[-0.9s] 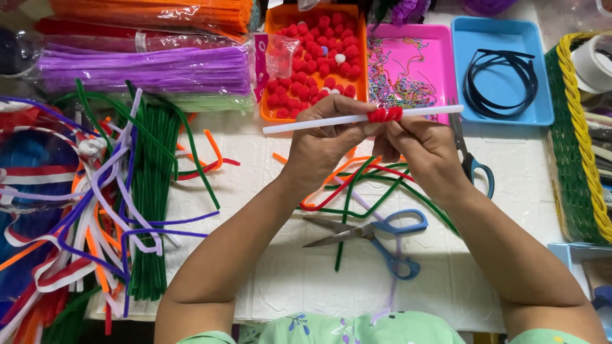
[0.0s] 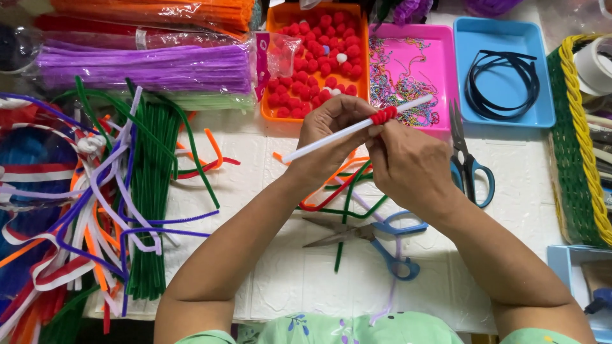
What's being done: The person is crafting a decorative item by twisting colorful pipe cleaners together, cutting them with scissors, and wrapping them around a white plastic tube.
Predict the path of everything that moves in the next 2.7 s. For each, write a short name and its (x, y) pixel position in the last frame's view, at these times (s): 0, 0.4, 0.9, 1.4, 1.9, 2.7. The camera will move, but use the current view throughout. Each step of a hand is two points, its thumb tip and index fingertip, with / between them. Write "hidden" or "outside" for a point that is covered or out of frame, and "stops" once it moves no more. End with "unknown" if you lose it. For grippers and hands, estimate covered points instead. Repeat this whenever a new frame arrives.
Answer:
white plastic tube: (358, 127) (355, 121) (360, 123) (362, 122) (370, 125) (405, 119)
coiled red pipe cleaner: (383, 116) (381, 111) (384, 111) (387, 110) (395, 113) (401, 119)
left hand: (382, 125)/(376, 107) (383, 122)/(383, 102) (383, 124)/(384, 104) (386, 123)/(381, 102) (390, 128)/(388, 102) (359, 113)/(367, 115)
right hand: (375, 137)/(382, 147) (372, 139)/(386, 139) (380, 129)/(378, 128) (386, 127)/(388, 116) (398, 126)/(401, 120) (412, 126)/(408, 120)

